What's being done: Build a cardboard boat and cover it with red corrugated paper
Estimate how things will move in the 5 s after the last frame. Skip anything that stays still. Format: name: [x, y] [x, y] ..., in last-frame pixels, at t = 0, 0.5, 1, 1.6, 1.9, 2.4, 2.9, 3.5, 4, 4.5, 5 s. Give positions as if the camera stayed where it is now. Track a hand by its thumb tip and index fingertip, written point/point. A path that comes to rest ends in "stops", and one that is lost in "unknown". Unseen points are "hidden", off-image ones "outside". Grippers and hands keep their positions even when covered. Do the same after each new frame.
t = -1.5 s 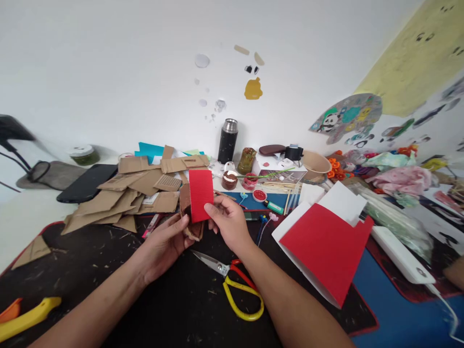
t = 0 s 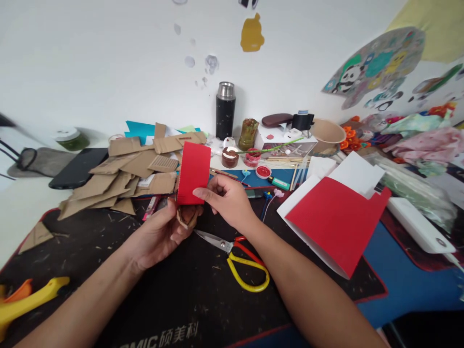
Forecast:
small red corrugated paper piece: [194, 174] [194, 172] [194, 173] [193, 172] [192, 174] [196, 173] [187, 181] [136, 171] [140, 178] [142, 178] [129, 174]
brown cardboard boat: [186, 207] [187, 208] [188, 208] [189, 207] [185, 204] [185, 194] [188, 189] [193, 183] stops
scissors with yellow and red handles: [232, 250] [232, 250] [232, 250] [232, 250] [232, 250] [232, 250] [232, 250] [232, 250] [235, 252] [236, 251] [223, 263]
left hand: [174, 198]/[197, 206] [175, 199]/[196, 209] [177, 199]/[196, 205] [183, 200]/[198, 210] [184, 204]/[192, 217] [190, 197]/[193, 204] unknown
right hand: [189, 189]/[209, 197] [190, 186]/[209, 197] [189, 187]/[208, 197] [188, 187]/[202, 195] [184, 193]/[197, 188] [189, 194]/[199, 188] [196, 195]/[198, 187] [210, 182]/[207, 181] [252, 273]/[237, 241] [253, 268]/[234, 250] [228, 277]/[227, 266]

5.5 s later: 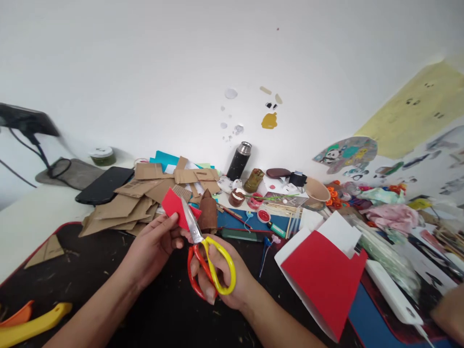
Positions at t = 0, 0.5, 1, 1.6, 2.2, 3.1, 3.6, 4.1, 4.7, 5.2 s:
small red corrugated paper piece: [176, 209] [157, 198] [166, 203] [172, 206] [172, 206] [173, 206] [173, 207] [158, 201] [152, 198] [171, 211]
scissors with yellow and red handles: [201, 245] [211, 242] [202, 258] [206, 252] [205, 253] [205, 252] [206, 252] [206, 255] [190, 281] [195, 275]
left hand: [185, 215]/[182, 220] [170, 203]/[163, 204] [176, 210]/[166, 207] [184, 215]/[171, 212] [184, 215]/[171, 209] [184, 215]/[172, 212] [183, 216]/[175, 212] [169, 208]/[166, 211] [158, 202]/[153, 211] [173, 213]/[174, 216]
right hand: [211, 243]/[192, 249] [227, 250]/[188, 241] [181, 270]/[185, 256] [188, 261]/[188, 255] [187, 259]/[190, 256] [187, 256]/[193, 259] [186, 255]/[193, 262] [191, 261]/[188, 259] [173, 335]/[166, 285] [177, 286]/[171, 285]

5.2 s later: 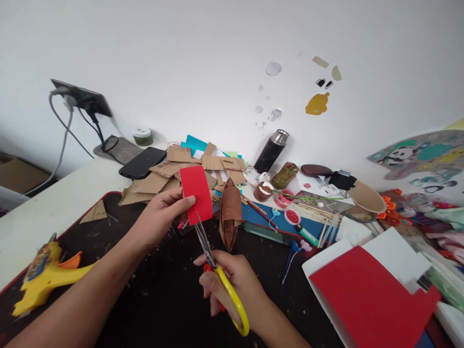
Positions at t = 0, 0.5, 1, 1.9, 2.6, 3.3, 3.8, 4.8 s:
left hand: [198, 197]/[198, 201] [199, 196]/[199, 193] [200, 197]/[200, 197] [191, 189]/[189, 192] [199, 197]/[197, 200] stops
right hand: [196, 274]/[190, 267] [193, 273]/[194, 270] [189, 273]/[195, 275] [180, 303]/[189, 273] [180, 303]/[190, 272] [180, 298]/[190, 270] [181, 297]/[191, 269] [184, 282]/[194, 275]

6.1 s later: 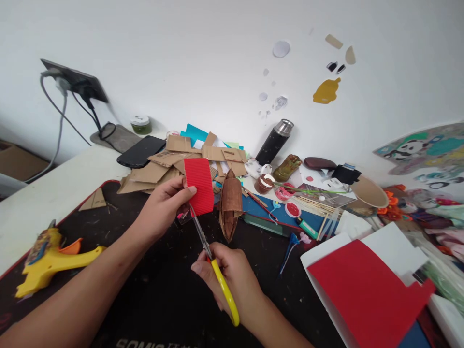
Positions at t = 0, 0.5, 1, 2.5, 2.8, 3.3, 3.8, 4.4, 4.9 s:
small red corrugated paper piece: [199, 187] [188, 174] [188, 175] [249, 218] [254, 202] [259, 207] [257, 212] [257, 207] [258, 199]
brown cardboard boat: [231, 205] [231, 205] [231, 205] [231, 205] [231, 205] [233, 214] [233, 227] [236, 225] [234, 219]
scissors with yellow and red handles: [211, 257] [204, 265] [233, 259] [250, 267] stops
left hand: [201, 189]/[197, 192] [191, 177]/[184, 182] [190, 176]/[185, 183] [227, 202]/[220, 205] [228, 211]/[228, 175] [231, 218]/[232, 183] [233, 227]/[233, 194] [237, 223]/[234, 192] [236, 216]/[232, 190]
right hand: [184, 265]/[199, 271] [175, 275]/[194, 281] [209, 270]/[219, 258] [260, 197]/[254, 211] [272, 193]/[264, 206] [271, 198]/[262, 210] [267, 203]/[263, 215] [261, 205]/[255, 210] [255, 209]/[252, 213]

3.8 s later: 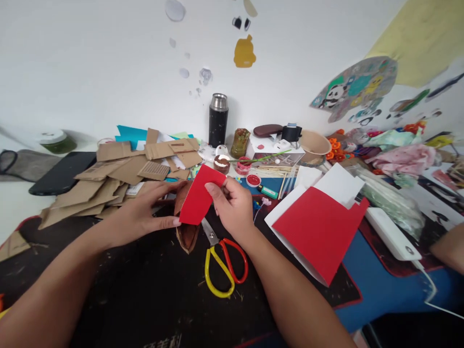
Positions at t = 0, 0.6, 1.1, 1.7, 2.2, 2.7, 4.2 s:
small red corrugated paper piece: [201, 194] [199, 189] [198, 181] [197, 183] [193, 185] [199, 181] [201, 187]
brown cardboard boat: [186, 217] [186, 214] [182, 209] [182, 211] [182, 212] [182, 203] [185, 172]
left hand: [184, 217]/[185, 184] [185, 212]/[186, 183] [181, 206]/[183, 182] [180, 207]/[184, 180] [177, 208]/[183, 182] [179, 189]/[186, 176] [180, 188]/[178, 178]
right hand: [205, 182]/[212, 195] [198, 186]/[202, 193] [192, 192]/[199, 197] [191, 195]/[200, 200] [186, 198]/[202, 203] [193, 192]/[200, 195] [190, 196]/[201, 204]

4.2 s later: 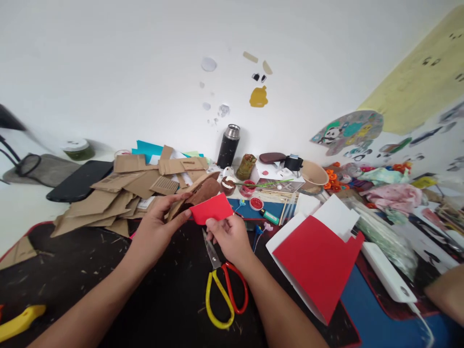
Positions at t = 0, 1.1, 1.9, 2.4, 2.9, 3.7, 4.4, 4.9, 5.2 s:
small red corrugated paper piece: [212, 209] [210, 211] [202, 216] [210, 214] [215, 209] [223, 208] [220, 208] stops
brown cardboard boat: [200, 194] [195, 224] [204, 202] [208, 199] [185, 207] [195, 201] [194, 200] stops
left hand: [194, 209]/[190, 197] [192, 213]/[195, 215] [190, 209]/[189, 210] [197, 220]/[194, 211] [189, 214]/[192, 197] [186, 215]/[193, 196] [189, 217]/[197, 199] [189, 218]/[200, 209] [188, 218]/[198, 210]
right hand: [203, 217]/[209, 224] [219, 205]/[219, 210] [206, 219]/[203, 212] [210, 215]/[209, 213] [216, 207]/[219, 214] [223, 206]/[232, 222] [222, 207]/[227, 217] [212, 206]/[224, 220] [212, 201]/[225, 221]

